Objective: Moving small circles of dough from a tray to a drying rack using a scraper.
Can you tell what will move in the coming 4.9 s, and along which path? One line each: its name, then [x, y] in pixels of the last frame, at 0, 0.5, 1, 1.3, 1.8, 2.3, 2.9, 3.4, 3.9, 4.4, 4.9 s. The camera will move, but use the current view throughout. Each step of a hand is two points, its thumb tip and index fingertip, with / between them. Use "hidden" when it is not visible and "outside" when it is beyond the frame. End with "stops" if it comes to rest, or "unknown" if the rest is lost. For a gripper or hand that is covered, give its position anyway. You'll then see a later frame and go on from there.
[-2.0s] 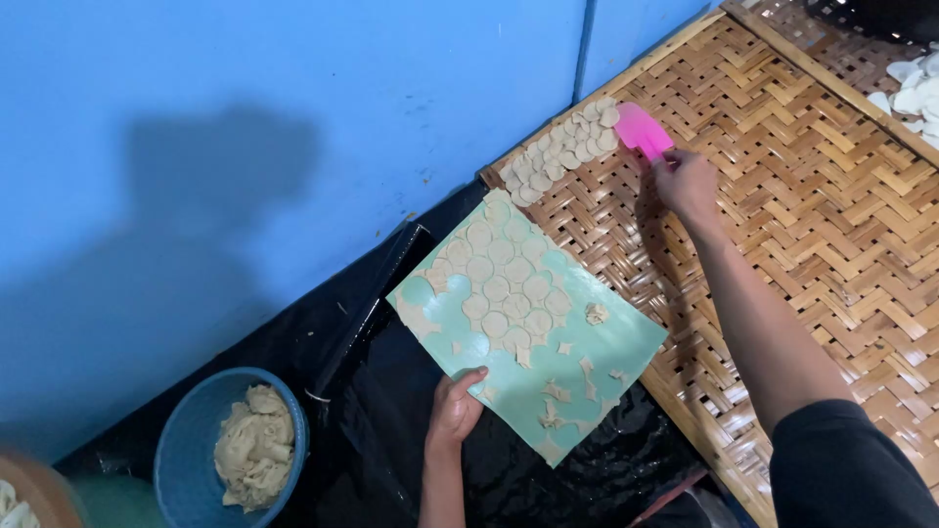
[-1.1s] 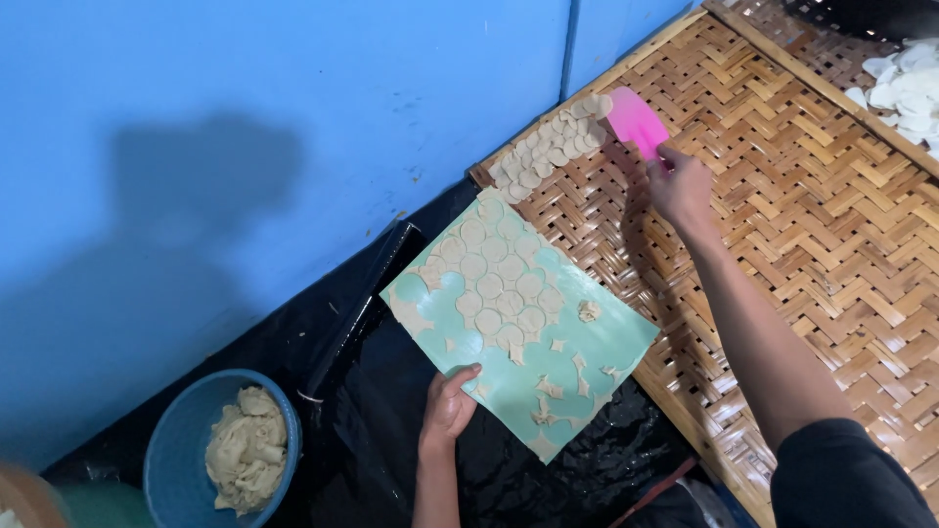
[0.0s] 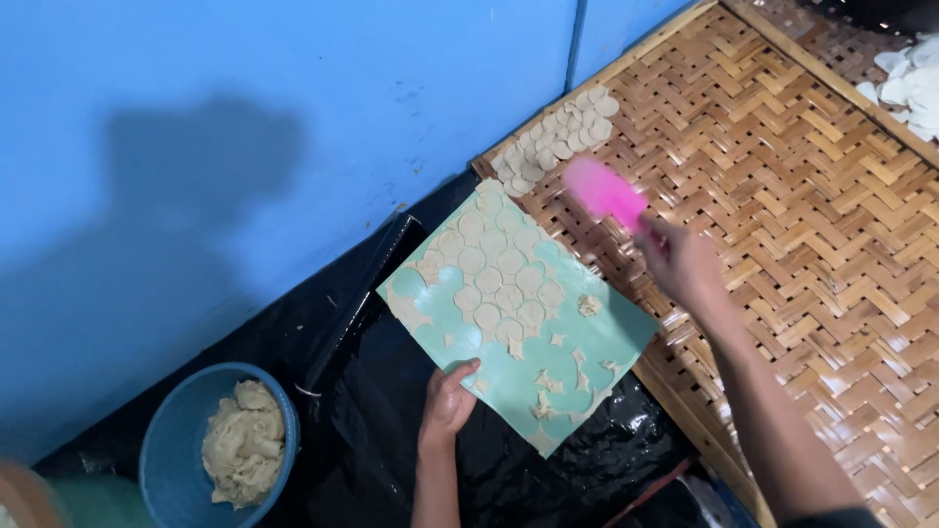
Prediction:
small dough circle: [550, 293] [550, 293] [550, 293] [550, 293] [548, 294] [554, 282] [612, 121] stops
right hand: [641, 236]/[641, 227] [638, 329]/[636, 309] [639, 314]/[633, 296] [642, 326]/[643, 308] [633, 320]/[630, 303] [644, 323]/[635, 309] [665, 176]/[672, 167] [659, 160]/[659, 146] [656, 173]/[684, 143] [624, 314]/[625, 296] [618, 320]/[619, 304]

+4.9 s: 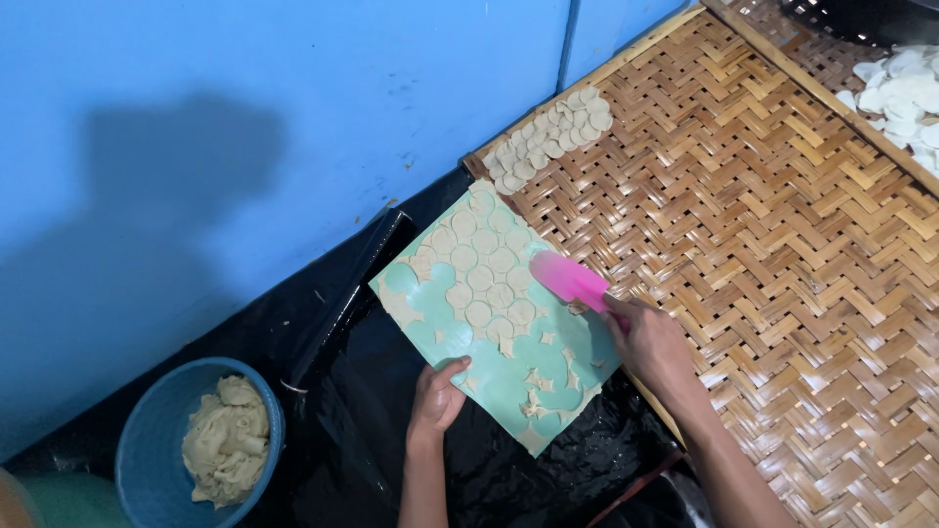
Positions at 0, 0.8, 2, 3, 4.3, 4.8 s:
small dough circle: [518, 279] [515, 276] [594, 141] [598, 115] stops
right hand: [604, 316]/[604, 301] [597, 321]/[593, 306] [648, 207]/[651, 194] [645, 117]/[646, 92] [597, 300]/[592, 284] [636, 296]/[632, 271]

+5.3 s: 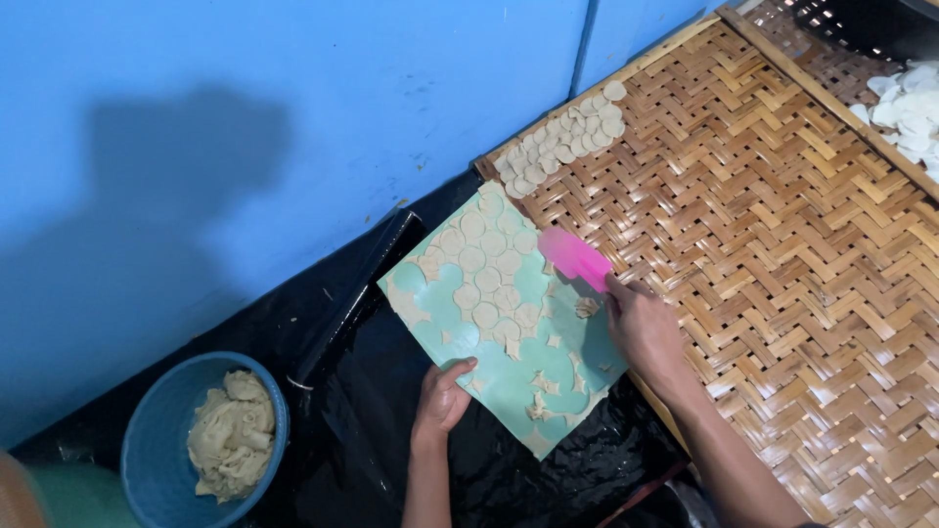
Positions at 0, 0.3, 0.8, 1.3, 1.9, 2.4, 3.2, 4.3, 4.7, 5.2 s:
small dough circle: [525, 241] [525, 241] [521, 241] [544, 222] [619, 89] [618, 89] [622, 104] stops
right hand: [607, 296]/[607, 276] [602, 294]/[602, 279] [590, 289]/[590, 273] [618, 285]/[613, 278] [668, 145]/[674, 140] [669, 136]/[672, 120] [687, 221]/[694, 199] [654, 319]/[650, 302] [611, 319]/[610, 297] [594, 313]/[591, 299]

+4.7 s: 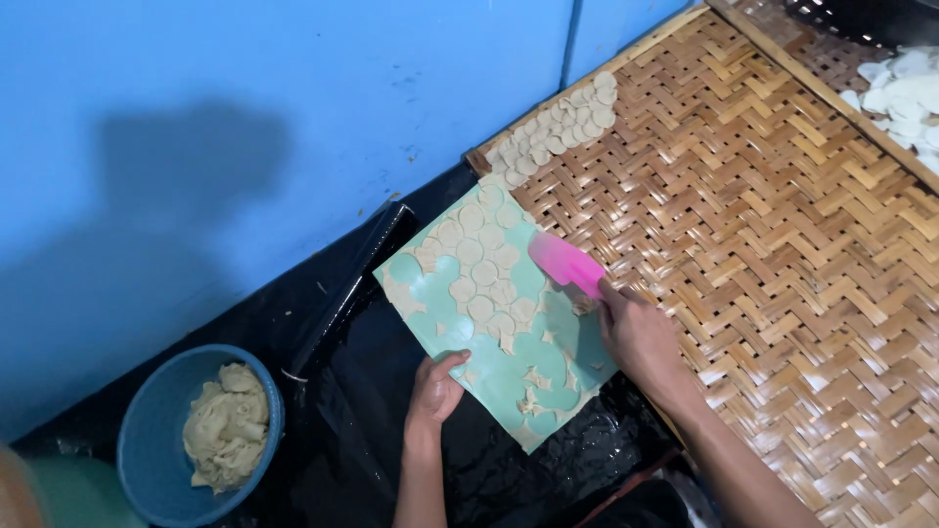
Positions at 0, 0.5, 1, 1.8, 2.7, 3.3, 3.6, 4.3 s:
right hand: [599, 305]/[599, 284] [583, 300]/[581, 287] [578, 300]/[573, 288] [590, 315]/[584, 295] [576, 303]/[571, 284] [567, 305]/[564, 286] [578, 302]/[579, 280] [570, 300]/[569, 283]

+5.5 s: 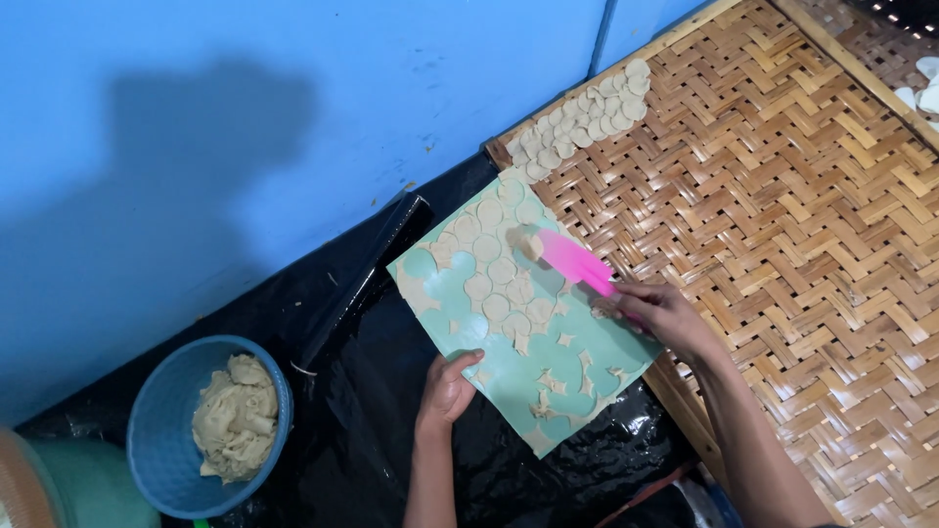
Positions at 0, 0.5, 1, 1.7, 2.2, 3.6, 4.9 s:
small dough circle: [531, 246] [650, 107] [650, 95] stops
left hand: [477, 353]/[482, 331] [478, 352]/[481, 325] [478, 352]/[479, 325] [477, 350]/[484, 328] [476, 352]/[481, 327] [476, 339]/[477, 311] [475, 324]/[480, 300]
right hand: [622, 304]/[611, 290] [693, 183]/[700, 167] [692, 153]/[699, 146] [634, 292]/[634, 271] [626, 340]/[623, 318] [638, 375]/[622, 346] [594, 340]/[587, 313]

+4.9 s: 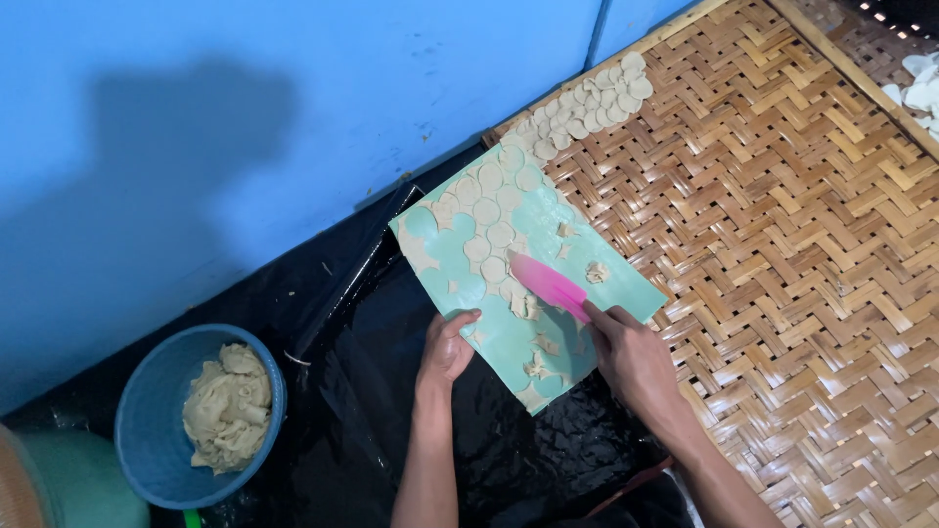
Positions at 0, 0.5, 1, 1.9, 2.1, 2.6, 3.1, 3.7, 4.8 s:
small dough circle: [543, 287] [543, 287] [534, 277] [662, 50] [656, 32] [648, 51] stops
right hand: [593, 327]/[586, 301] [629, 327]/[630, 307] [621, 328]/[620, 312] [700, 117]/[706, 110] [693, 94]/[702, 90] [698, 108]/[716, 70] [622, 326]/[620, 303] [620, 355]/[602, 323] [619, 361]/[606, 336]

